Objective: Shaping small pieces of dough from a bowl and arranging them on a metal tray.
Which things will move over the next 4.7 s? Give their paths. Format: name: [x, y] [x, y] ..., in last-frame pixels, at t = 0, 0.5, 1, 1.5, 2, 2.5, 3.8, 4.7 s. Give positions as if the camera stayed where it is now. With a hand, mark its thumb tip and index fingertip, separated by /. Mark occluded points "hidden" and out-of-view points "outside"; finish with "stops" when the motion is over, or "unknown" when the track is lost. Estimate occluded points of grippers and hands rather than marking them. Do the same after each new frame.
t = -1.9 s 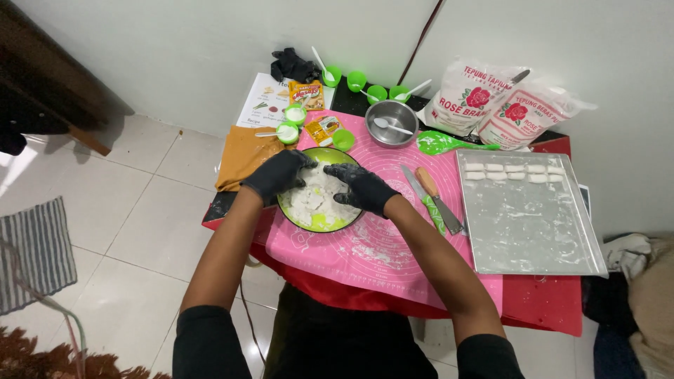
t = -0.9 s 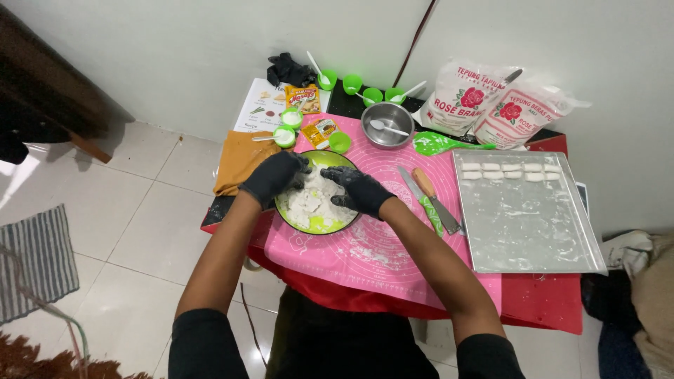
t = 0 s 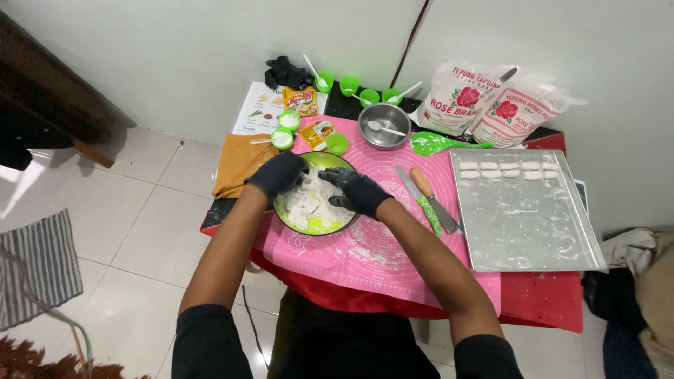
small white dough piece: hidden [313, 170] [325, 170] [325, 181] hidden hidden hidden [304, 178]
left hand: [308, 177]/[307, 162] [318, 178]/[319, 164] [319, 159]/[325, 150] [314, 178]/[313, 170] [323, 171]/[323, 166] [302, 157]/[315, 159] [294, 152]/[310, 160] [288, 149]/[311, 142]
right hand: [330, 203]/[323, 177] [330, 203]/[324, 175] [329, 191]/[333, 157] [319, 187]/[319, 167] [324, 192]/[321, 180] [307, 187]/[308, 175] [324, 181]/[325, 159] [338, 164]/[332, 152]

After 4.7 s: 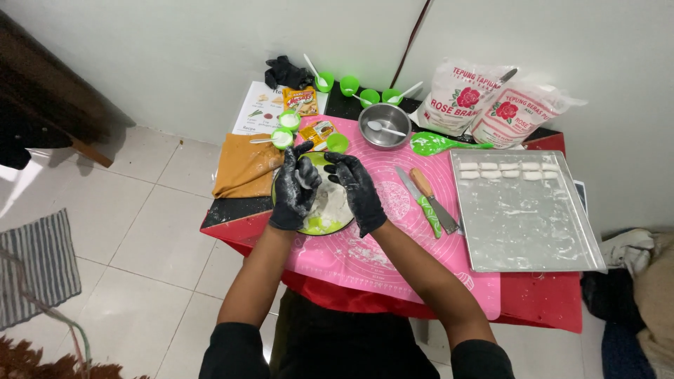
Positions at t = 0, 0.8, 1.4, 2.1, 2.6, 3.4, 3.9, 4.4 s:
small white dough piece: [303, 179] hidden hidden [327, 176] [391, 188] hidden hidden hidden
left hand: [288, 150]/[311, 142] [294, 159]/[312, 145] [247, 187]/[273, 173] [304, 141]/[337, 130] [338, 173]/[354, 161] [401, 251]/[406, 222] [411, 253]/[407, 220] [410, 269]/[407, 233]
right hand: [338, 165]/[332, 153] [288, 174]/[280, 142] [286, 176]/[281, 147] [319, 194]/[325, 164] [384, 196]/[388, 177] [407, 245]/[402, 228] [439, 228]/[428, 203] [431, 227]/[419, 209]

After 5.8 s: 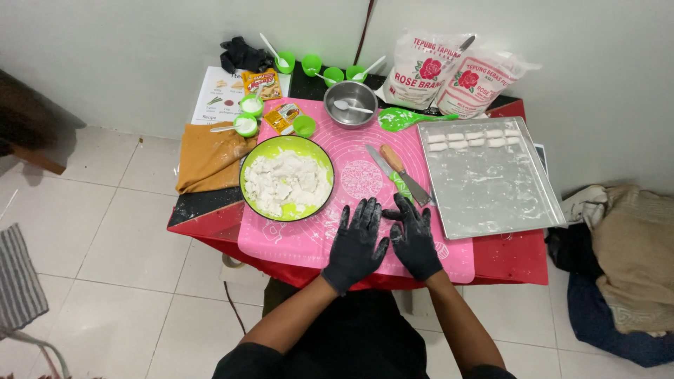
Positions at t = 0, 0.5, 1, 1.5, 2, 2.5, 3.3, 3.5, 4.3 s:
left hand: [387, 241]/[380, 207] [379, 233]/[372, 197] [377, 240]/[366, 201] [369, 229]/[363, 195] [369, 221]/[372, 208] [367, 219]/[369, 205] [353, 220]/[362, 203] [354, 221]/[361, 200] [368, 244]/[362, 206]
right hand: [394, 228]/[396, 195] [402, 223]/[395, 201] [385, 235]/[394, 200] [384, 230]/[389, 196] [370, 225]/[368, 205] [375, 219]/[375, 207] [375, 223]/[368, 213] [374, 217]/[366, 208] [377, 211]/[371, 196]

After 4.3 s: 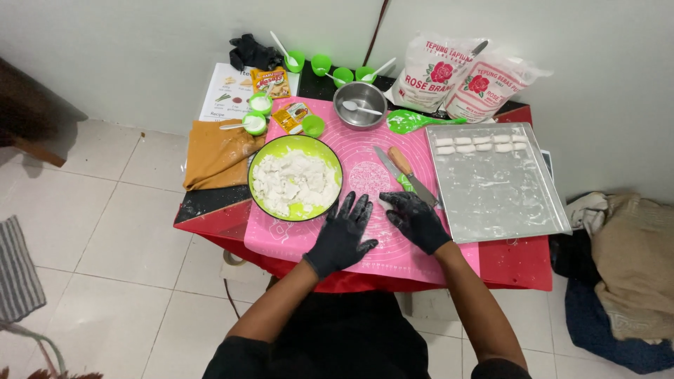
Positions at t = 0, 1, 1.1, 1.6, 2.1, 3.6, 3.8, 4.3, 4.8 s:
left hand: [376, 244]/[371, 206] [367, 229]/[366, 197] [367, 229]/[369, 201] [369, 220]/[371, 208] [375, 220]/[376, 212] [368, 212]/[375, 193] [368, 223]/[358, 185] [344, 204]/[352, 187] [351, 214]/[352, 182]
right hand: [386, 212]/[381, 196] [377, 216]/[373, 206] [376, 219]/[372, 207] [383, 223]/[383, 211] [382, 222]/[381, 213] [377, 226]/[382, 199] [357, 225]/[369, 197] [354, 180]/[362, 152] [357, 220]/[368, 190]

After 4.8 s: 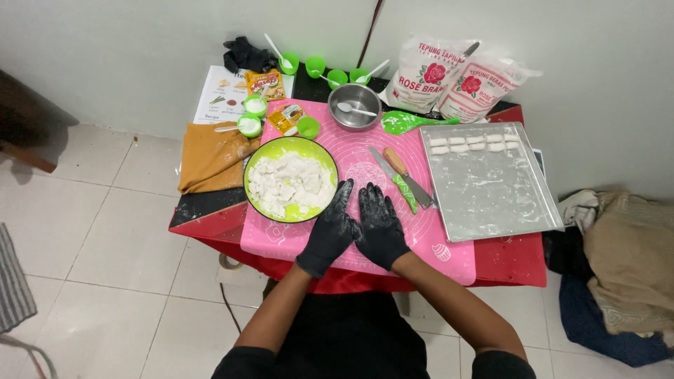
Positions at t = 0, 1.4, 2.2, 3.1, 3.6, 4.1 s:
metal scraper with wooden handle: [408, 178] [408, 178] [408, 178] [408, 178] [401, 170] [407, 155]
left hand: [348, 216]/[348, 185] [375, 230]/[374, 193] [369, 232]/[366, 196] [362, 239]/[370, 203] [354, 221]/[359, 192] [348, 216]/[354, 193]
right hand: [353, 222]/[364, 192] [382, 227]/[383, 192] [383, 232]/[379, 198] [398, 214]/[405, 185] [395, 178]/[400, 159] [400, 153]/[408, 137]

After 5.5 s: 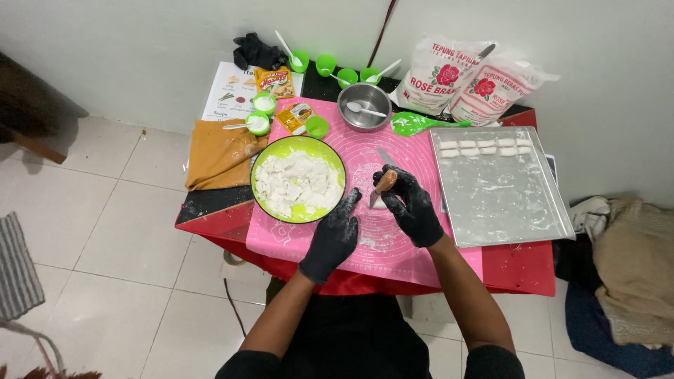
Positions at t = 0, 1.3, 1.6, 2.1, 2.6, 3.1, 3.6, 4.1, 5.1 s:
metal scraper with wooden handle: [380, 188] [404, 188] [402, 188] [401, 190] [432, 162] [419, 176] stops
left hand: [356, 217]/[361, 190] [356, 218]/[360, 191] [355, 216]/[359, 192] [353, 214]/[359, 191] [362, 219]/[365, 195] [367, 212]/[370, 194] [370, 208]/[369, 199] [384, 211]/[383, 201] [317, 191]/[326, 168]
right hand: [384, 191]/[386, 167] [411, 190]/[415, 165] [406, 189]/[411, 166] [407, 190]/[411, 168] [426, 161]/[433, 145] [391, 198]/[389, 176] [387, 212]/[387, 200] [394, 209]/[395, 194] [372, 215]/[366, 199]

